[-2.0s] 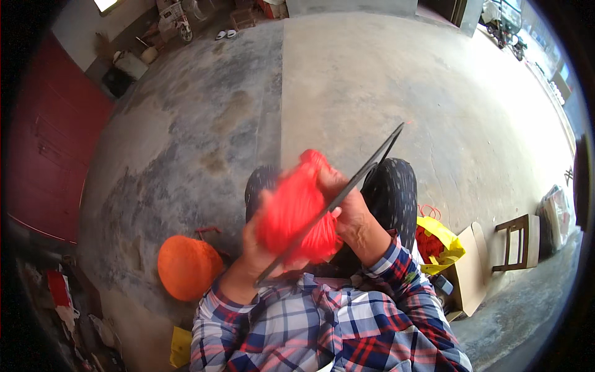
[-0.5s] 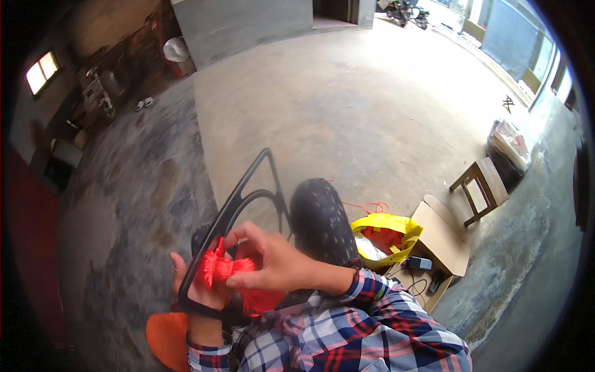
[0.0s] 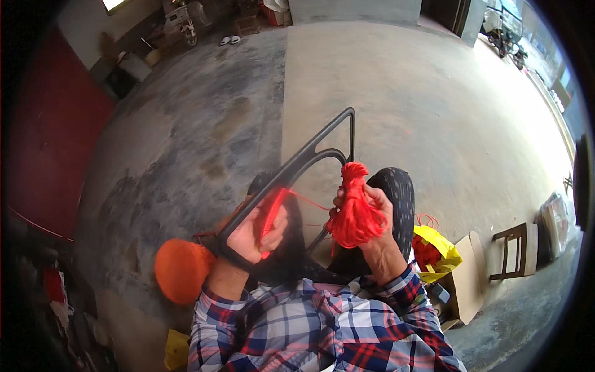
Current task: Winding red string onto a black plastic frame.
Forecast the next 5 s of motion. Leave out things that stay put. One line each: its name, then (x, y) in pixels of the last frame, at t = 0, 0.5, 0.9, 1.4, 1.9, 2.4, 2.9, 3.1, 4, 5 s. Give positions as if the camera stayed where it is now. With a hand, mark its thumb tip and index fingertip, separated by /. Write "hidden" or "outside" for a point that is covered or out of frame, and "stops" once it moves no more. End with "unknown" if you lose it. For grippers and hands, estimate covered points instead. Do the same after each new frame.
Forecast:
black plastic frame: (296, 200) (319, 190) (325, 211) (311, 207) (298, 205) (293, 205) (288, 224) (297, 228) (296, 223) (309, 225)
bundle of red string: (355, 209) (334, 143) (313, 164) (312, 153) (376, 161) (287, 240) (322, 214) (285, 197) (328, 213) (272, 199)
left hand: (236, 193)/(281, 187) (286, 227)/(300, 202) (272, 242)/(283, 228) (268, 242)/(277, 221) (262, 238)/(268, 242) (241, 215)/(270, 194) (253, 224)/(258, 219) (268, 225)/(270, 219) (268, 221)/(263, 211) (276, 229)/(277, 217)
right hand: (367, 189)/(349, 186) (373, 156)/(360, 144) (350, 156)/(338, 157) (318, 187)/(324, 152) (412, 144)/(388, 131) (298, 233)/(279, 226) (322, 194)/(316, 194) (293, 201)/(286, 195) (338, 214)/(328, 193) (311, 211)/(302, 198)

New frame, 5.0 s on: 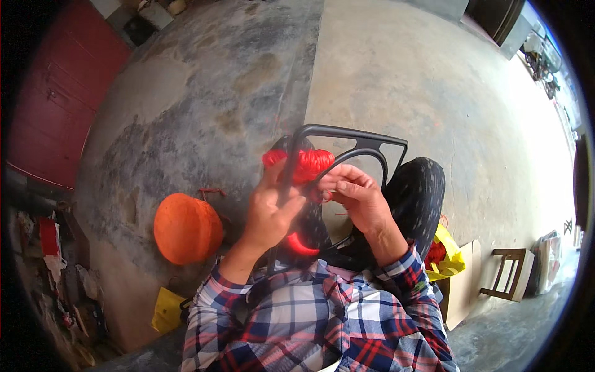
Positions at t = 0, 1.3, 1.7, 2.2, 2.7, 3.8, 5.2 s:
black plastic frame: (335, 200) (302, 192) (332, 198) (339, 202) (314, 193) (328, 197) (334, 201)
bundle of red string: (299, 165) (436, 207) (319, 178) (306, 171) (437, 212) (296, 164) (320, 176)
left hand: (299, 199)/(301, 186) (261, 182)/(266, 186) (304, 197)/(301, 199) (317, 203)/(315, 169) (280, 191)/(277, 188) (298, 199)/(292, 199) (301, 197)/(295, 197)
right hand: (340, 185)/(331, 169) (458, 182)/(435, 173) (325, 172)/(320, 166) (311, 194)/(320, 160) (473, 180)/(439, 191) (342, 183)/(345, 164) (325, 176)/(319, 169)

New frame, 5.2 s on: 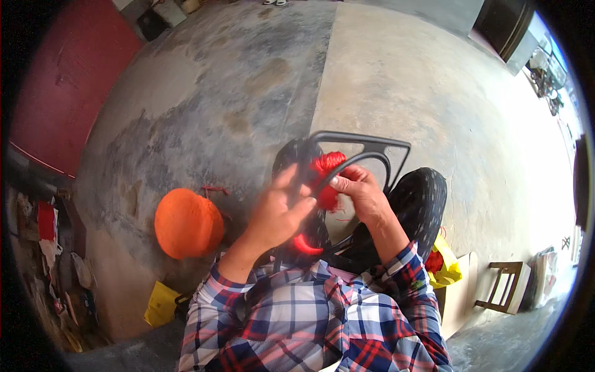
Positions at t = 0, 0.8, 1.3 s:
black plastic frame: (339, 203) (327, 195) (325, 195)
bundle of red string: (327, 179) (391, 189) (363, 199)
left hand: (308, 197)/(302, 197) (296, 189)/(293, 185) (293, 189)/(295, 194)
right hand: (332, 178)/(326, 172) (437, 176)/(400, 153) (356, 188)/(357, 184)

